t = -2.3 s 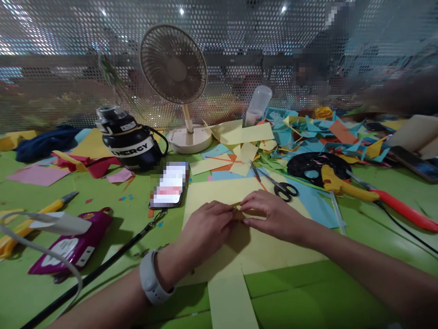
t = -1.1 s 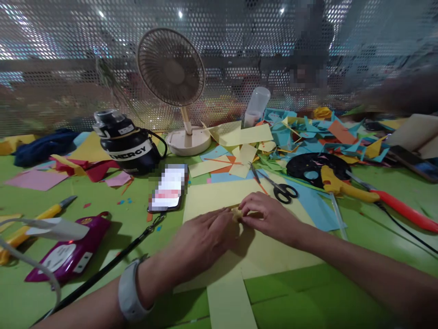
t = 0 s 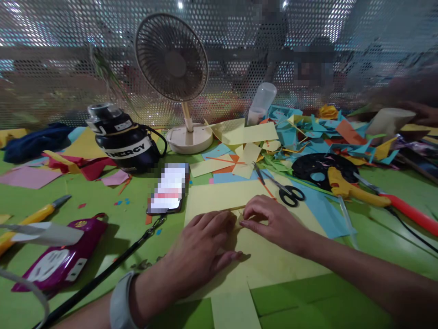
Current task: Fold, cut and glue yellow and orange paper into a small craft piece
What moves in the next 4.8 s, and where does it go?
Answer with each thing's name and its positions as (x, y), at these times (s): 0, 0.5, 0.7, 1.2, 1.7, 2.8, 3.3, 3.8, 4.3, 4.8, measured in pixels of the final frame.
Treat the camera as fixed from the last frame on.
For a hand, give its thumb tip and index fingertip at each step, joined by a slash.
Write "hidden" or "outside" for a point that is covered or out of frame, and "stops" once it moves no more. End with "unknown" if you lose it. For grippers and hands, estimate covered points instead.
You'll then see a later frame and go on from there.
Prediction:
left hand: (241, 255)/(237, 223) (230, 244)/(239, 221) (236, 250)/(241, 222) (239, 253)/(237, 227) (231, 240)/(236, 234) (236, 248)/(244, 219) (237, 245)/(244, 220) stops

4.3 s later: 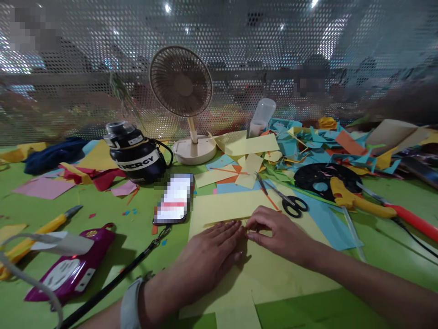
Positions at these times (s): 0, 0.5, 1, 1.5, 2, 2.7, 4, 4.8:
left hand: (241, 255)/(249, 232) (240, 255)/(249, 231) (239, 252)/(248, 231) (238, 248)/(246, 235) (237, 241)/(243, 239) (247, 265)/(243, 246) (251, 278)/(241, 237) (256, 280)/(241, 235)
right hand: (249, 234)/(247, 231) (249, 233)/(247, 232) (251, 233)/(248, 230) (255, 236)/(251, 229) (254, 234)/(252, 229) (255, 230)/(249, 227) (261, 239)/(249, 233) (264, 240)/(249, 233)

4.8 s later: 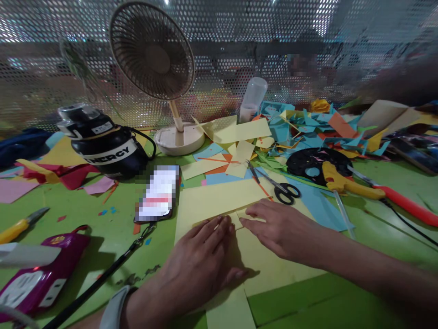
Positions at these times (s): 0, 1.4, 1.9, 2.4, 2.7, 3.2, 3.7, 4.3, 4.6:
left hand: (248, 273)/(233, 228) (252, 279)/(234, 228) (236, 282)/(230, 237) (246, 232)/(232, 260) (245, 228)/(233, 262) (243, 232)/(229, 263) (231, 237)/(214, 268) (236, 237)/(214, 269) (241, 239)/(215, 272)
right hand: (256, 231)/(241, 225) (240, 226)/(244, 220) (248, 228)/(241, 217) (244, 230)/(243, 219) (243, 229)/(243, 218) (243, 228)/(243, 218) (242, 230)/(242, 218) (374, 125)/(355, 129) outside

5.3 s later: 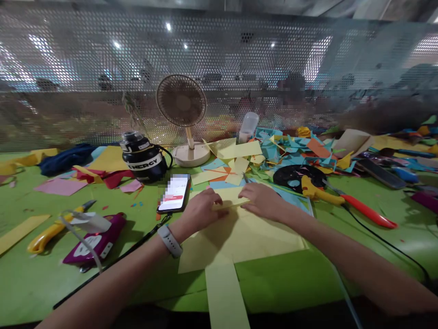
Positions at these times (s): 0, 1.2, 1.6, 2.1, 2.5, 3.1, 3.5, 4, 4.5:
folded yellow paper craft piece: (231, 205) (227, 198) (226, 204) (235, 207) (233, 203) (226, 192) (232, 204) (234, 206) (236, 211)
right hand: (243, 205)/(241, 201) (245, 197)/(235, 197) (240, 200)/(233, 201) (239, 195)/(236, 196) (237, 196)/(232, 192) (202, 238)/(209, 238) unknown

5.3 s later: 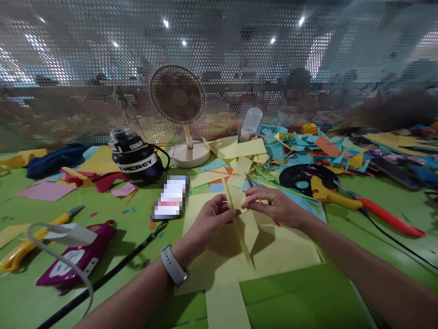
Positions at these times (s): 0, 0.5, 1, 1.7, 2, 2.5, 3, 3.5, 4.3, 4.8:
folded yellow paper craft piece: (242, 219) (242, 219) (244, 220) (245, 226) (245, 225) (246, 226) (247, 226) (247, 227) (239, 211) (236, 208)
left hand: (244, 210)/(240, 200) (246, 214)/(241, 202) (247, 216)/(242, 205) (250, 214)/(236, 202) (250, 212)/(234, 202) (249, 214)/(241, 202) (250, 216)/(242, 201) (248, 220)/(242, 204) (242, 212)/(233, 201) (237, 209)/(229, 199)
right hand: (246, 206)/(243, 207) (245, 201)/(243, 205) (245, 201)/(244, 206) (243, 203)/(242, 208) (244, 204)/(240, 196) (245, 199)/(252, 213) (242, 206)/(248, 214) (241, 208)/(249, 215) (241, 214)/(247, 215) (244, 213)/(239, 206)

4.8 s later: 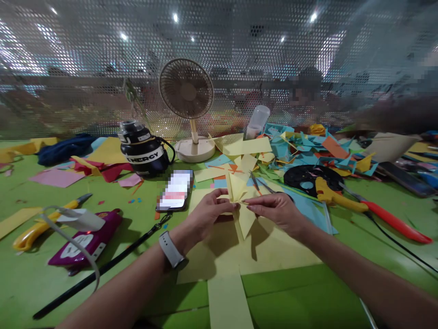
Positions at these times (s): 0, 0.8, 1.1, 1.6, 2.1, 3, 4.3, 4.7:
folded yellow paper craft piece: (240, 204) (241, 204) (241, 206) (240, 211) (241, 210) (239, 211) stops
left hand: (242, 205)/(233, 195) (242, 204)/(235, 195) (241, 204)/(236, 196) (249, 210)/(237, 204) (249, 209)/(240, 199) (243, 213)/(243, 206) (239, 201)/(245, 208) (243, 211)/(241, 214)
right hand: (248, 209)/(244, 202) (250, 210)/(245, 205) (253, 212)/(249, 209) (252, 215)/(247, 213) (246, 211)/(250, 217) (251, 210)/(251, 217) (247, 219)/(250, 228) (248, 219)/(249, 227)

